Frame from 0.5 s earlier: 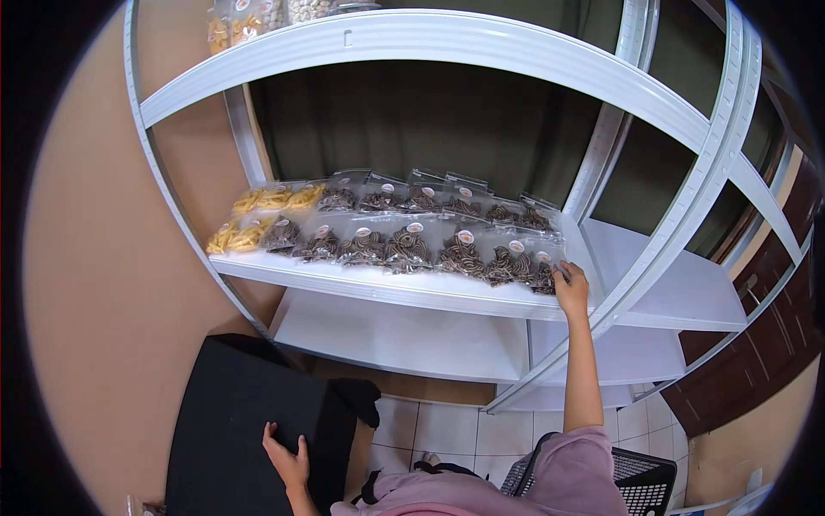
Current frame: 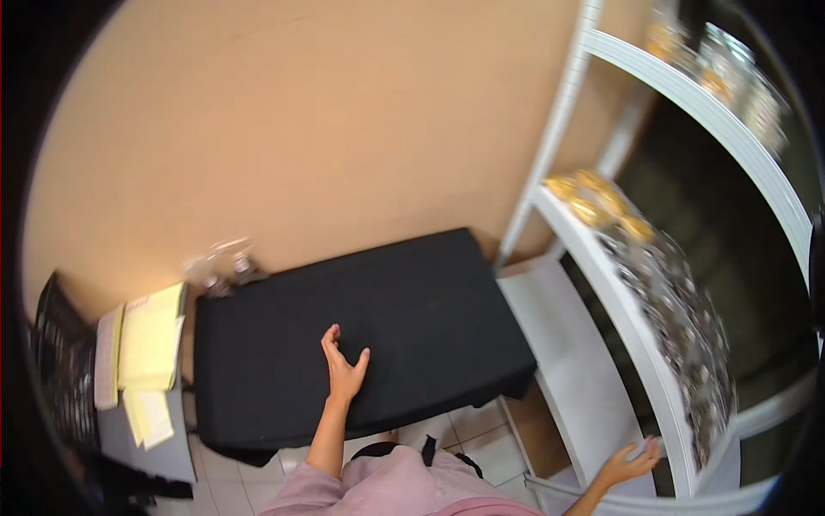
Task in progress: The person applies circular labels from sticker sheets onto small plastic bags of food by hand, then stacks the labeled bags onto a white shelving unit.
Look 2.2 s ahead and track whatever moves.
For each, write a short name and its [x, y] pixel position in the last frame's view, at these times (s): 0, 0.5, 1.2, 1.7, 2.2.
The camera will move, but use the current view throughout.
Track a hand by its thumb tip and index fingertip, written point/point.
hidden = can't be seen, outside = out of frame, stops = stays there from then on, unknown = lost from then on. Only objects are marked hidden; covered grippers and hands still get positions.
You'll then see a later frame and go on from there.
clear labeled bag of dark snacks: [211, 279] [211, 279] [207, 290] [293, 338] [486, 389]
left hand: [366, 352]/[337, 326] [230, 293]/[191, 295] [225, 288]/[198, 290] [309, 360]/[305, 319] [486, 417]/[475, 373]
right hand: [638, 446]/[651, 438] [424, 412]/[422, 401] [423, 414]/[422, 404] [351, 380]/[357, 359] [478, 424]/[502, 398]

